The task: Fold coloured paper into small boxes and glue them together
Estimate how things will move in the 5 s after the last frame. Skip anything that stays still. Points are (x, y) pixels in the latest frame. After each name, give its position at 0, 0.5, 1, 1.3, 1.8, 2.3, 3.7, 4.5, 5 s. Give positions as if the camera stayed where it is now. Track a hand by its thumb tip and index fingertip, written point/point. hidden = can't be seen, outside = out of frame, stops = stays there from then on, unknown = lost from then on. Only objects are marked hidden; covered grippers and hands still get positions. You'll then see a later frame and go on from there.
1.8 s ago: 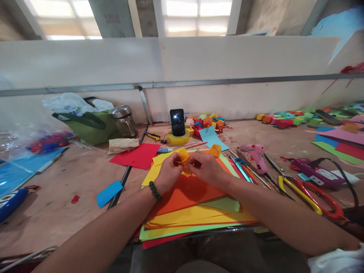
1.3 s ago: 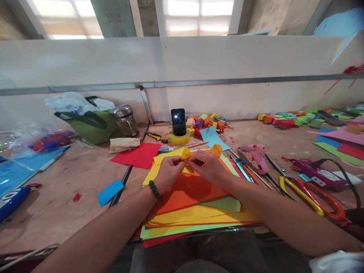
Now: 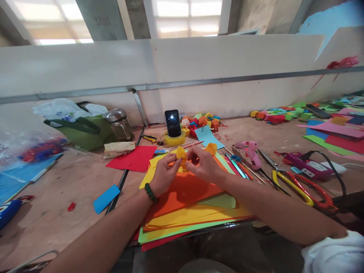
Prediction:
small yellow folded paper box: (181, 158) (182, 159) (180, 158) (181, 159) (180, 156) (180, 159) (185, 169) (185, 167) (185, 166)
left hand: (183, 158)/(180, 167) (181, 160)/(187, 160) (177, 162)/(185, 158) (178, 163)/(185, 159) (180, 158)/(183, 158) (181, 161)/(185, 162) (179, 167)/(190, 164) (180, 168)/(184, 149) (181, 169)/(185, 149)
right hand: (188, 161)/(190, 160) (188, 159)/(187, 159) (187, 161)/(186, 157) (188, 159)/(186, 160) (185, 163)/(184, 164) (183, 169)/(181, 171) (183, 165)/(184, 167) (183, 163)/(180, 165) (185, 162)/(187, 164)

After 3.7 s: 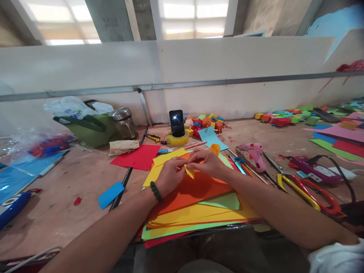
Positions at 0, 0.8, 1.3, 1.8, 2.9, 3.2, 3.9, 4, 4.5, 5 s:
left hand: (183, 166)/(194, 164) (183, 168)/(187, 149) (185, 168)/(188, 149) (188, 168)/(195, 163) (191, 173)/(192, 152) (192, 175)/(192, 151) (192, 174)/(192, 150) (193, 174)/(192, 150) (194, 173)/(192, 150) (191, 156)/(195, 167)
right hand: (186, 165)/(188, 167) (187, 163)/(184, 164) (189, 161)/(191, 164) (191, 161)/(191, 164) stops

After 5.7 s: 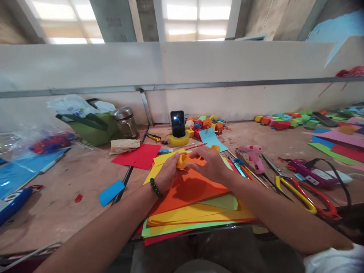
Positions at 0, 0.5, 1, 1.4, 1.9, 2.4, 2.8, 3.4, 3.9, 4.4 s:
right hand: (185, 163)/(189, 161) (185, 167)/(188, 172) (183, 167)/(185, 169) (185, 166)/(185, 170) (182, 169)/(184, 167) (183, 168)/(183, 168) (183, 168)/(184, 171) stops

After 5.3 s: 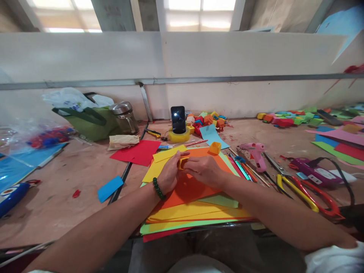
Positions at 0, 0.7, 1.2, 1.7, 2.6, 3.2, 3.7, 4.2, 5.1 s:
small yellow folded paper box: (183, 163) (184, 166) (190, 160) (190, 162) (216, 159) stops
yellow paper strip: (168, 153) (168, 153) (168, 153) (168, 153) (173, 152) (187, 168) (186, 183) (191, 169) (195, 162)
yellow paper strip: (154, 171) (154, 171) (154, 171) (154, 171) (154, 171) (154, 171) (154, 171) (161, 168) (189, 190)
left hand: (180, 152)/(189, 153) (187, 151)/(193, 154) (198, 165)/(197, 152) (200, 170)/(198, 158) (172, 158)/(170, 156) (178, 175)/(181, 178) (184, 192)/(179, 195) (170, 172)/(160, 166) (183, 201)/(188, 202)
right hand: (184, 168)/(187, 172) (189, 160)/(187, 162) (192, 156)/(191, 157) (193, 156)/(194, 160) (205, 151)/(214, 154) (199, 169)/(198, 171) (204, 185)/(206, 187) (204, 174)/(208, 179) (196, 191)/(199, 193)

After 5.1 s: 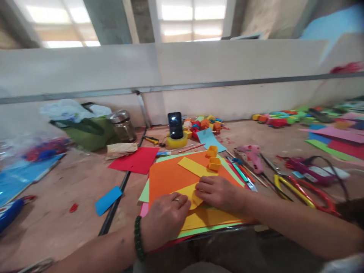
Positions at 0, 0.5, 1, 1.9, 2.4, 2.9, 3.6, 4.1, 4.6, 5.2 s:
yellow paper strip: (190, 196) (192, 195) (190, 186) (189, 183) (189, 183) (188, 183) (188, 183) (190, 182) (190, 183) (188, 185)
left hand: (184, 207)/(189, 209) (181, 205)/(183, 214) (172, 198)/(181, 199) (174, 186)/(174, 193) (177, 185)/(173, 190) (175, 184)/(174, 183) (174, 183)/(176, 181) (179, 195)/(183, 194) (179, 193)/(175, 197) (176, 190)/(178, 197)
right hand: (197, 197)/(200, 199) (198, 208)/(202, 200) (198, 192)/(200, 189) (202, 182)/(204, 183) (201, 179)/(203, 181) (202, 179)/(203, 182) (202, 179)/(203, 182) (202, 192)/(201, 193) (202, 188)/(206, 189) (200, 181)/(203, 187)

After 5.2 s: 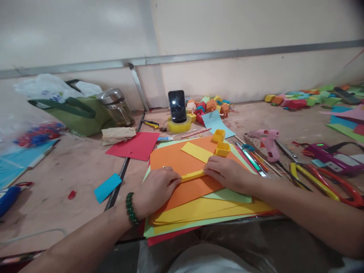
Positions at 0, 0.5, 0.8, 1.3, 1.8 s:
left hand: (178, 179)/(180, 186) (181, 174)/(177, 182) (183, 184)/(182, 177) (181, 183)/(180, 187) (177, 178)/(176, 188)
right hand: (204, 169)/(207, 175) (202, 170)/(209, 175) (202, 182)/(204, 172) (210, 175)/(206, 179) (205, 172)/(208, 176)

